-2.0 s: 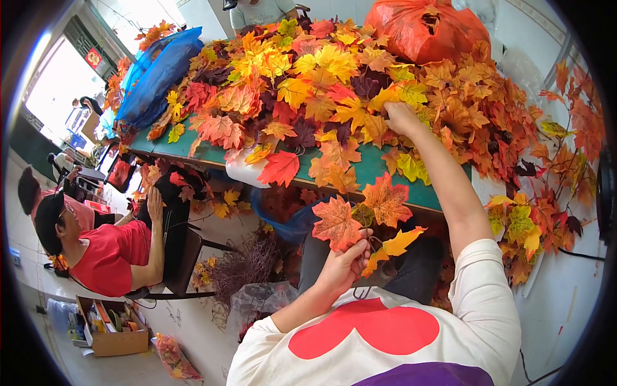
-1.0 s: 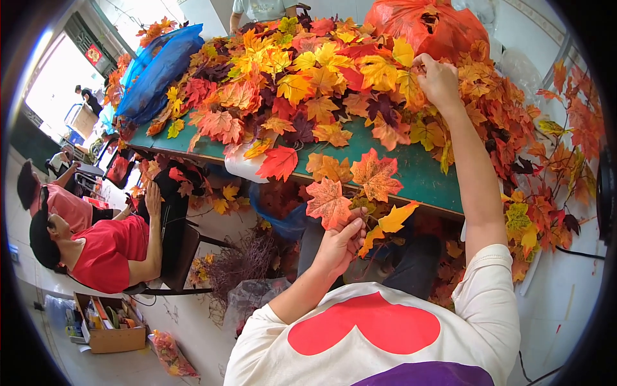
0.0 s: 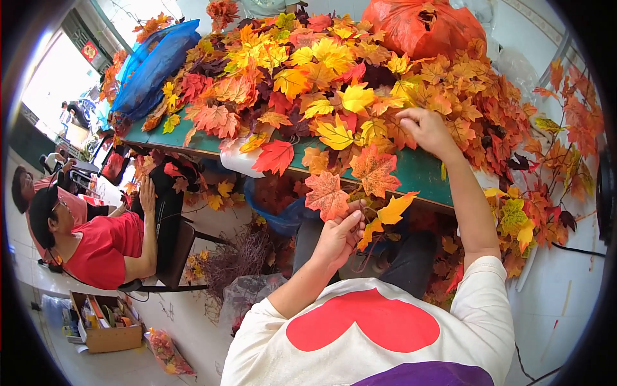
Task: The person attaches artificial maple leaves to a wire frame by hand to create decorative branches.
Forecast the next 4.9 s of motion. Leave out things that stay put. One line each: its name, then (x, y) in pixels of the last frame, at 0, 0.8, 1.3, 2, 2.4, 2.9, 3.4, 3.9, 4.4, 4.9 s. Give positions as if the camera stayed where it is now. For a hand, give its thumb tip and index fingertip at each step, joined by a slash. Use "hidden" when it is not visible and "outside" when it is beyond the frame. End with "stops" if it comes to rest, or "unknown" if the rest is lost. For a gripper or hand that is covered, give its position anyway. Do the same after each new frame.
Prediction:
wire branch with maple leaves: (358, 201) (358, 206) (361, 217) (370, 206) (377, 204) (378, 205) (372, 204) stops
tan-orange leaf sprig: hidden (402, 70) (420, 173) (418, 248) (404, 284) (404, 274) (405, 274) stops
left hand: (358, 213)/(362, 203) (360, 223)/(365, 211) (363, 231)/(368, 220) (374, 221)/(378, 207) (389, 223)/(384, 201) (394, 232)/(384, 202) (396, 233)/(387, 206) (398, 238)/(389, 211) (402, 241)/(395, 217) (403, 241)/(398, 218)
right hand: (404, 123)/(401, 116) (435, 63)/(435, 64) (446, 165)/(450, 155) (434, 249)/(438, 248) (409, 267)/(412, 267) (402, 249)/(407, 242) (405, 249)/(409, 244) (408, 250)/(412, 246) stops

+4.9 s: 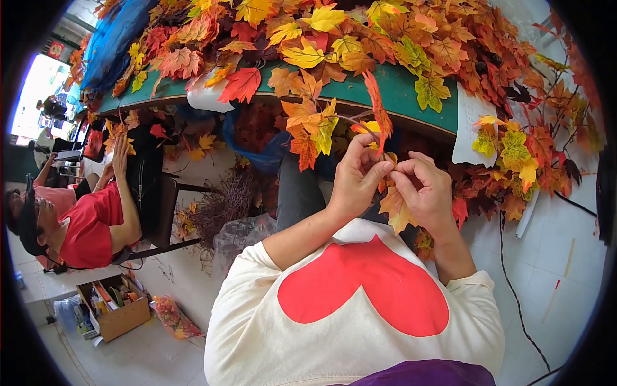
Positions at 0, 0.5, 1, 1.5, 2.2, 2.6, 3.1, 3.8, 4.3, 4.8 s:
wire branch with maple leaves: (347, 124) (348, 123) (368, 137) (378, 137) (376, 141) (352, 136) (368, 131) (374, 136) (382, 136) (407, 122)
tan-orange leaf sprig: (396, 207) (406, 190) (406, 175) (423, 166) hidden hidden hidden hidden hidden hidden
coral-orange leaf sprig: hidden hidden hidden hidden hidden hidden hidden (486, 81) (479, 78) (451, 114)
green speckled leaf sprig: (423, 74) (423, 74) (423, 74) (423, 74) (423, 74) (423, 74) (423, 74) (448, 81) (422, 115) (421, 66)
left hand: (390, 163)/(382, 136) (387, 159)/(372, 125) (391, 175)/(380, 152) (386, 169)/(390, 160) (381, 165)/(391, 166) (368, 135)/(377, 133) (366, 127)/(377, 125) (375, 127)/(384, 122) (411, 108)/(419, 105) (404, 75)/(410, 74)
right hand: (395, 173)/(401, 171) (396, 159)/(396, 160) (398, 147)/(396, 150) (410, 135)/(405, 138) (389, 146)/(394, 143) (379, 151)/(383, 130) (445, 52)/(448, 44) (489, 93)/(492, 86) (492, 60)/(494, 64) (457, 82)/(454, 87)

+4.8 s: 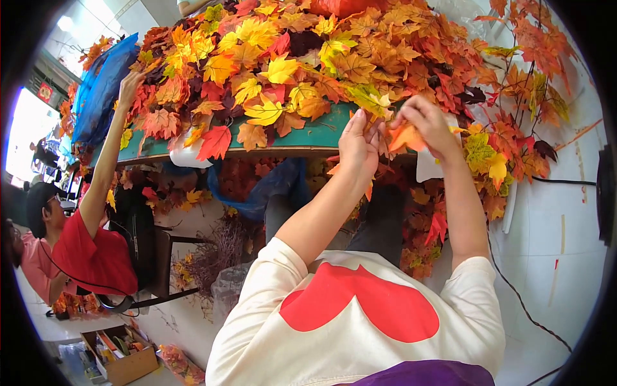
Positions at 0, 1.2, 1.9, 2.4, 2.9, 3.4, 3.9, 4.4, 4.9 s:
wire branch with maple leaves: (368, 154) (357, 175) (358, 175) (363, 175) (364, 175) (363, 176) (364, 177) (365, 179) (352, 180)
coral-orange leaf sprig: (407, 138) (382, 212) (381, 216) (378, 219) (379, 222) (377, 223) (376, 224) (378, 226) (370, 217)
left hand: (358, 111)/(364, 108) (348, 177)/(360, 172) (354, 179)/(366, 174) (358, 181)/(368, 175) (364, 186)/(370, 177) (364, 186)/(369, 178) (366, 190)/(371, 183) (368, 196)/(375, 183) (359, 193)/(363, 171)
right hand: (408, 106)/(406, 111) (373, 188)/(372, 183) (375, 187)/(374, 181) (371, 189)/(374, 184) (380, 192)/(380, 185) (379, 194)/(380, 187) (379, 194)/(381, 190) (378, 194)/(380, 192) (368, 185)/(370, 183)

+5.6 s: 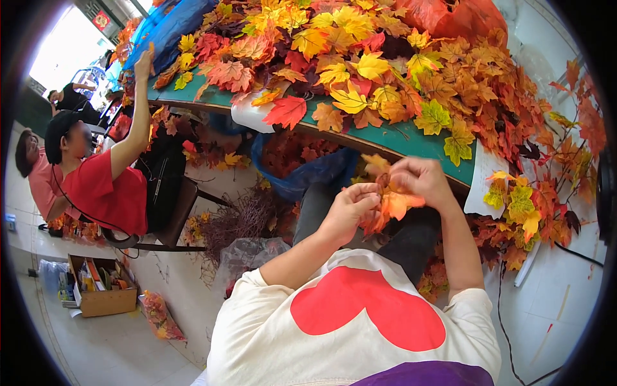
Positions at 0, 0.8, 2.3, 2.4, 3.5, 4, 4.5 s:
wire branch with maple leaves: (383, 193) (381, 160) (404, 189) (401, 180) (408, 176) (410, 180) (416, 182)
coral-orange leaf sprig: (399, 203) (397, 155) hidden hidden hidden hidden hidden
left hand: (378, 197)/(380, 187) (378, 135)/(362, 106) (395, 181)/(397, 178) (392, 175)/(394, 172) (401, 182)/(407, 180) (406, 192)/(410, 193) (407, 193)/(412, 195)
right hand: (400, 165)/(397, 166) (378, 96)/(377, 95) (397, 192)/(393, 186) (398, 191)/(396, 180) (413, 196)/(421, 177) (412, 202)/(417, 187) (414, 204)/(419, 192)

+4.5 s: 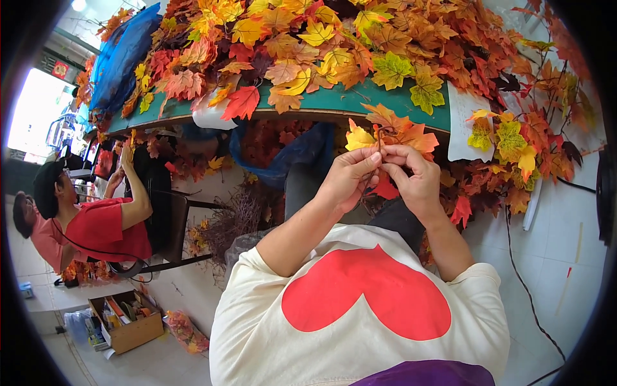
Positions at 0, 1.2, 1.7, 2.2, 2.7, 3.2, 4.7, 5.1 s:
wire branch with maple leaves: (384, 140) (376, 148) (362, 138) (358, 114) (359, 125) (357, 122) (373, 133) (374, 136)
green speckled leaf sprig: (409, 80) (409, 80) (405, 81) (424, 165) (387, 189) (391, 192) (391, 188) (392, 185)
red leaf sprig: (387, 186) (382, 199) (395, 164) (392, 133) (395, 139) (397, 137) hidden hidden
left hand: (377, 153)/(383, 154) (371, 166)/(375, 163) (357, 152)/(363, 144) (365, 129)/(365, 114) (376, 145)/(372, 128) (384, 152)/(375, 131) (377, 170)/(387, 147) (377, 162)/(373, 141)
right hand: (388, 163)/(389, 149) (381, 166)/(382, 155) (415, 79)/(421, 78) (426, 139)/(434, 143) (388, 161)/(395, 157) (392, 161)/(398, 159) (387, 157)/(390, 157) (386, 158)/(389, 155)

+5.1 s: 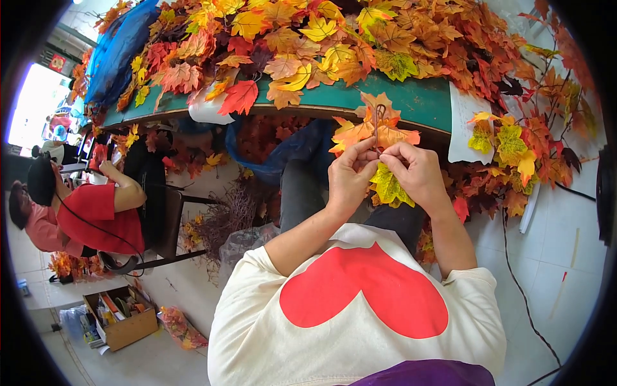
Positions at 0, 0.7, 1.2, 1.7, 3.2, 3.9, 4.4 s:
wire branch with maple leaves: (374, 135) (370, 133) (367, 136) (369, 136) (376, 163) (375, 149) (377, 151)
green speckled leaf sprig: (391, 185) (416, 154) (416, 119) (418, 113) (368, 103) (365, 95) (365, 95)
red leaf sprig: hidden (406, 173) (394, 160) (395, 157) (384, 151) (385, 147) (394, 144)
left hand: (376, 161)/(373, 139) (385, 155)/(389, 139) (377, 159)/(382, 149) (375, 164)/(381, 159) (352, 153)/(361, 145) (358, 137)/(366, 133) (367, 133)/(373, 128)
right hand: (386, 158)/(390, 155) (400, 129)/(389, 131) (413, 114)/(392, 116) (416, 111)/(397, 109) (404, 107)/(390, 104) (494, 58)/(495, 60) (488, 61)/(491, 66)

